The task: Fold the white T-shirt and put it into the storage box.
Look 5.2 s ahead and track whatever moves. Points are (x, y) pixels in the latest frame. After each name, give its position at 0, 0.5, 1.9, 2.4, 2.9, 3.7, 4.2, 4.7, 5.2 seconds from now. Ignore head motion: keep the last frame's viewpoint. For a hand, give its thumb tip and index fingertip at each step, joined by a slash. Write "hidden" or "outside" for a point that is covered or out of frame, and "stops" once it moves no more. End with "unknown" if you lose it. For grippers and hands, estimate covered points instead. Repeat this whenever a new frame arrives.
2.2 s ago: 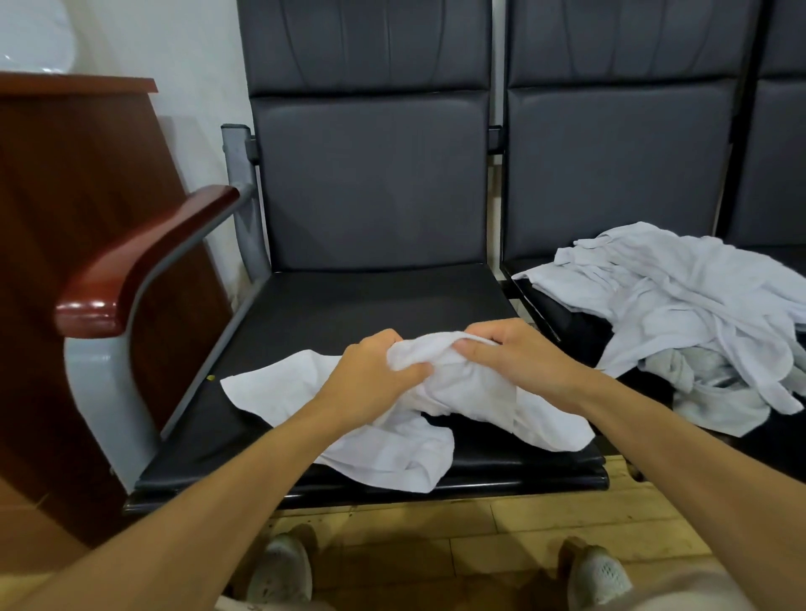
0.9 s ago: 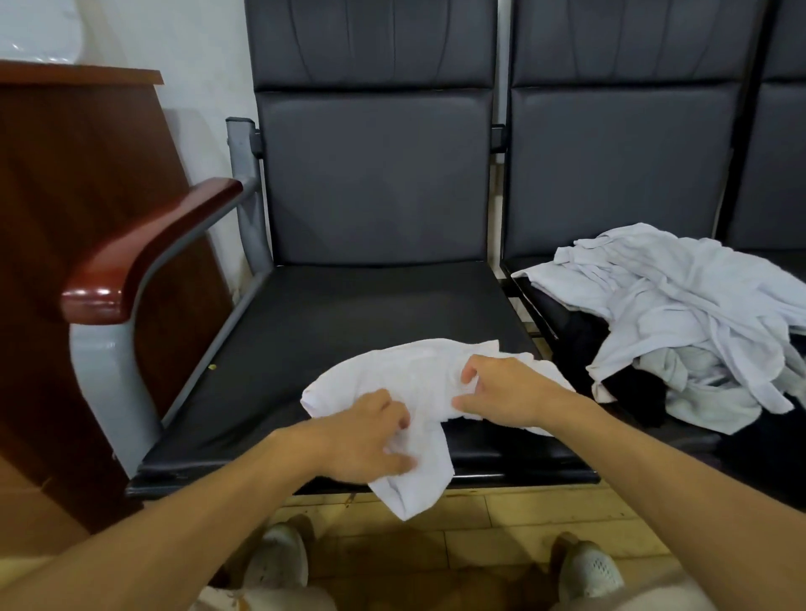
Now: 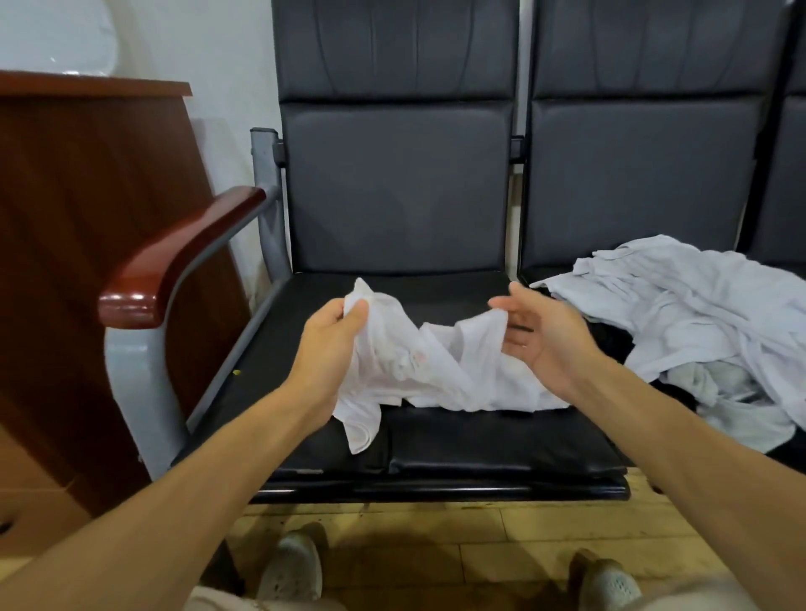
white sleeveless T-shirt: (435, 368) (466, 422) (413, 432) (438, 434) (457, 428) (439, 428) (450, 430) (421, 425) (414, 426)
left hand: (362, 302)/(376, 315) (465, 435)/(434, 447) (311, 337)/(310, 349) (359, 430)/(385, 418) (368, 419)/(380, 413) (324, 401)/(326, 402) (352, 366)/(364, 369) (294, 358)/(293, 356) (298, 357)/(305, 359)
right hand: (505, 285)/(487, 306) (490, 404)/(503, 433) (513, 396)/(502, 399) (500, 446)/(500, 447) (536, 341)/(534, 351) (529, 400)/(526, 404) (536, 379)/(529, 381) (523, 385)/(524, 379) (522, 417)/(524, 409)

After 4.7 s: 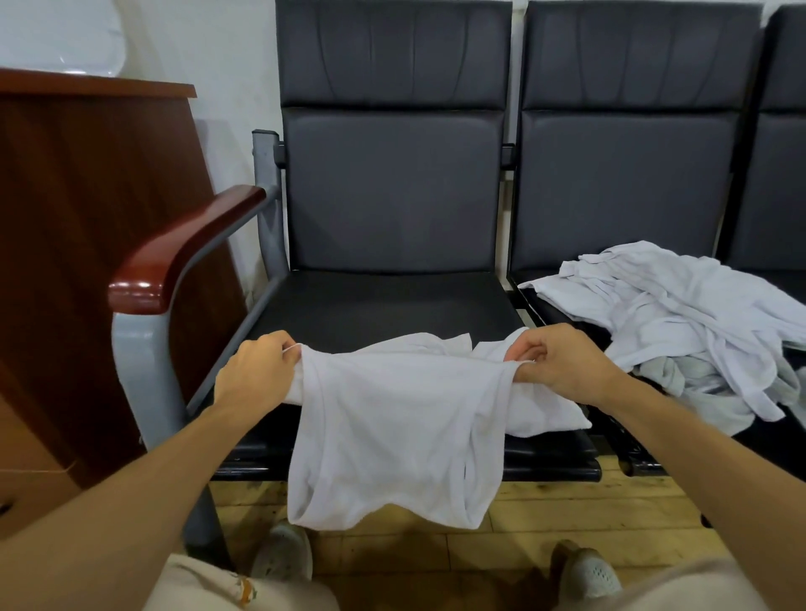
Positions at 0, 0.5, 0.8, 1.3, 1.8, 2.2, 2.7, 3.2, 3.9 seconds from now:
white sleeveless T-shirt: (409, 409) (403, 410) (405, 413) (398, 415) (404, 415) (406, 416) (461, 329) (460, 361) (428, 403)
left hand: (291, 346)/(290, 345) (295, 345)/(301, 347) (298, 347)/(301, 351) (288, 376)/(289, 364) (296, 341)/(288, 345) (303, 328)/(306, 334) (302, 97)/(309, 132) (226, 16)/(243, 59) (308, 215)/(299, 238)
right hand: (504, 373)/(505, 367) (502, 402)/(504, 395) (503, 389)/(511, 377) (503, 397)/(501, 401) (513, 354)/(520, 359) (511, 340)/(513, 350) (589, 20)/(570, 46) (765, 14)/(716, 65) (552, 219)/(561, 239)

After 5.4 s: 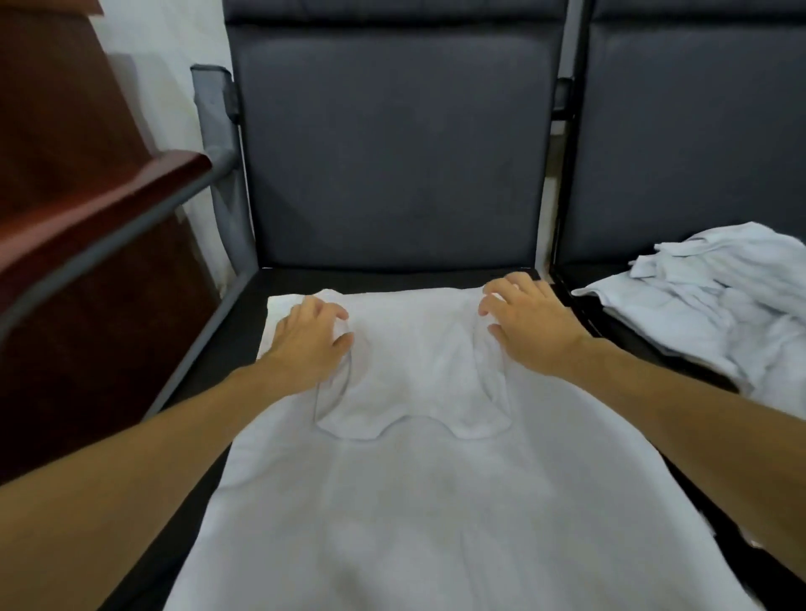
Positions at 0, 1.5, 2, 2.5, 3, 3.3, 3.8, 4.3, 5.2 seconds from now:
white sleeveless T-shirt: (428, 447) (413, 509) (403, 466) (423, 467) (424, 407) (426, 411) (417, 444) (441, 549) (434, 422)
left hand: (348, 330)/(345, 310) outside (416, 511)/(390, 463) (329, 466)/(303, 502) (283, 446)/(308, 447) (253, 425)/(252, 435) (272, 400)/(283, 428) (242, 439)/(265, 459) (282, 294)/(283, 307)
right hand: (493, 323)/(484, 305) (560, 528)/(524, 532) (537, 464)/(562, 499) (592, 471)/(568, 478) (647, 366)/(643, 367) (643, 379)/(640, 362) (562, 461)/(546, 473) (618, 501)/(600, 522) (559, 312)/(546, 319)

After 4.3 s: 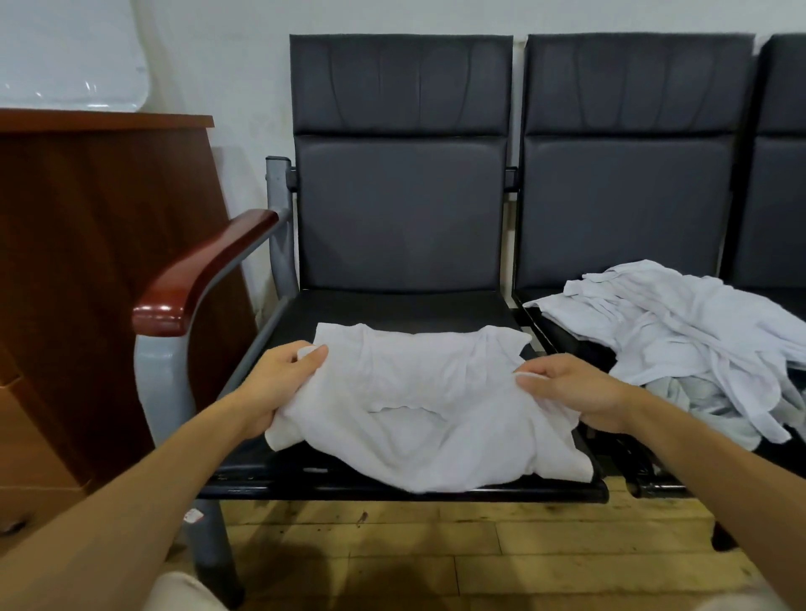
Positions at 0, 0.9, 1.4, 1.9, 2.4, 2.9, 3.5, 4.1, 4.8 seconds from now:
white sleeveless T-shirt: (426, 403) (421, 370) (424, 369) (423, 370) (421, 370) (419, 394) (401, 416) (453, 411) (495, 403)
left hand: (327, 346)/(336, 362) (327, 297)/(327, 307) (326, 348)/(321, 314) (321, 401)/(328, 400) (319, 391)/(335, 366) (342, 392)/(336, 419) (307, 401)/(271, 390) (365, 339)/(350, 341) (555, 380)/(535, 357)
right hand: (514, 379)/(505, 391) (503, 308)/(496, 315) (502, 331)/(495, 316) (510, 396)/(514, 377) (500, 384)/(489, 361) (470, 411)/(479, 426) (444, 396)/(454, 403) (530, 356)/(522, 366) (603, 372)/(593, 357)

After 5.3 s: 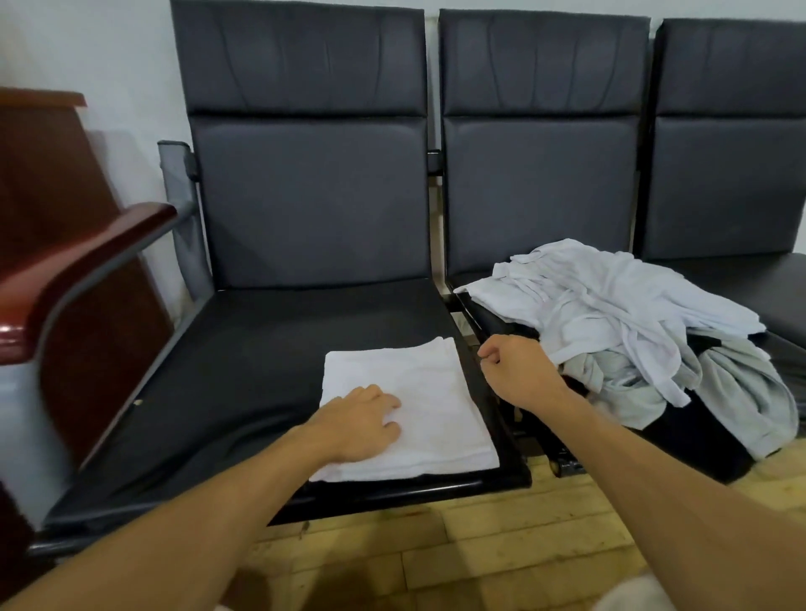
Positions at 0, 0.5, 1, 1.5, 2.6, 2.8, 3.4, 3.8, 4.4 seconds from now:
white sleeveless T-shirt: (403, 411) (326, 438) (328, 438) (352, 390) outside outside outside outside hidden
left hand: (398, 417)/(401, 395) (231, 401)/(232, 394) (257, 396)/(241, 395) (284, 364)/(285, 367) outside outside outside (141, 475)/(156, 449) (455, 371)/(458, 375)
right hand: (491, 359)/(479, 354) (390, 387)/(408, 397) (366, 403)/(374, 412) (397, 339)/(392, 334) outside outside outside (295, 412)/(293, 412) (503, 353)/(512, 342)

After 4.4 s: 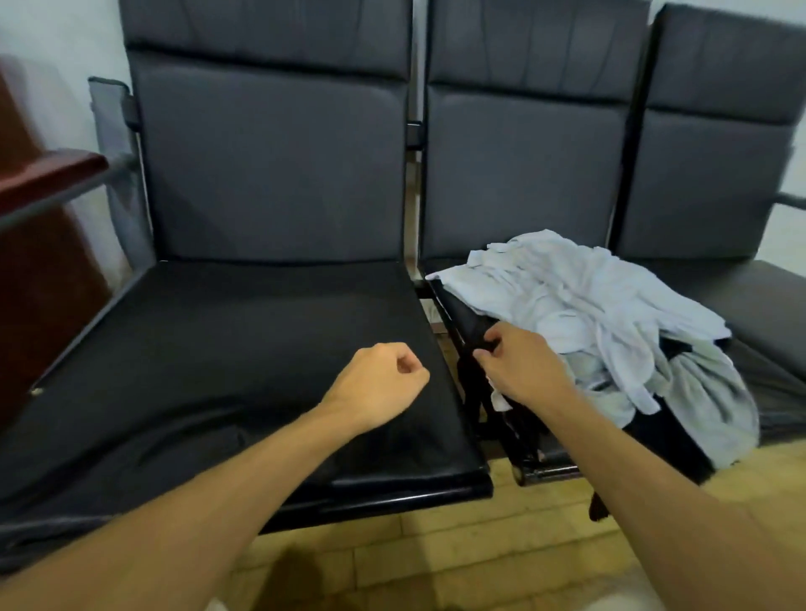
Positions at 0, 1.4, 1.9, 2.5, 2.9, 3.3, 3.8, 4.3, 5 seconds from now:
crumpled white shirt: (583, 280) (417, 327) (323, 373) (309, 366) (291, 399) (291, 438) (310, 421) (311, 410) (303, 421)
left hand: (422, 367)/(425, 371) (287, 309)/(320, 312) (254, 395)/(266, 364) (224, 326)/(237, 335) (154, 299)/(172, 304) (249, 414)/(256, 413) (246, 456)/(253, 443) (195, 394)/(232, 392) (226, 413)/(194, 429)
right hand: (475, 348)/(486, 336) (336, 319)/(312, 314) (301, 303)/(288, 286) (303, 398)/(332, 401) (318, 333)/(313, 340) (261, 442)/(299, 429) (354, 360)/(332, 361) (343, 352)/(344, 354) (401, 320)/(392, 312)

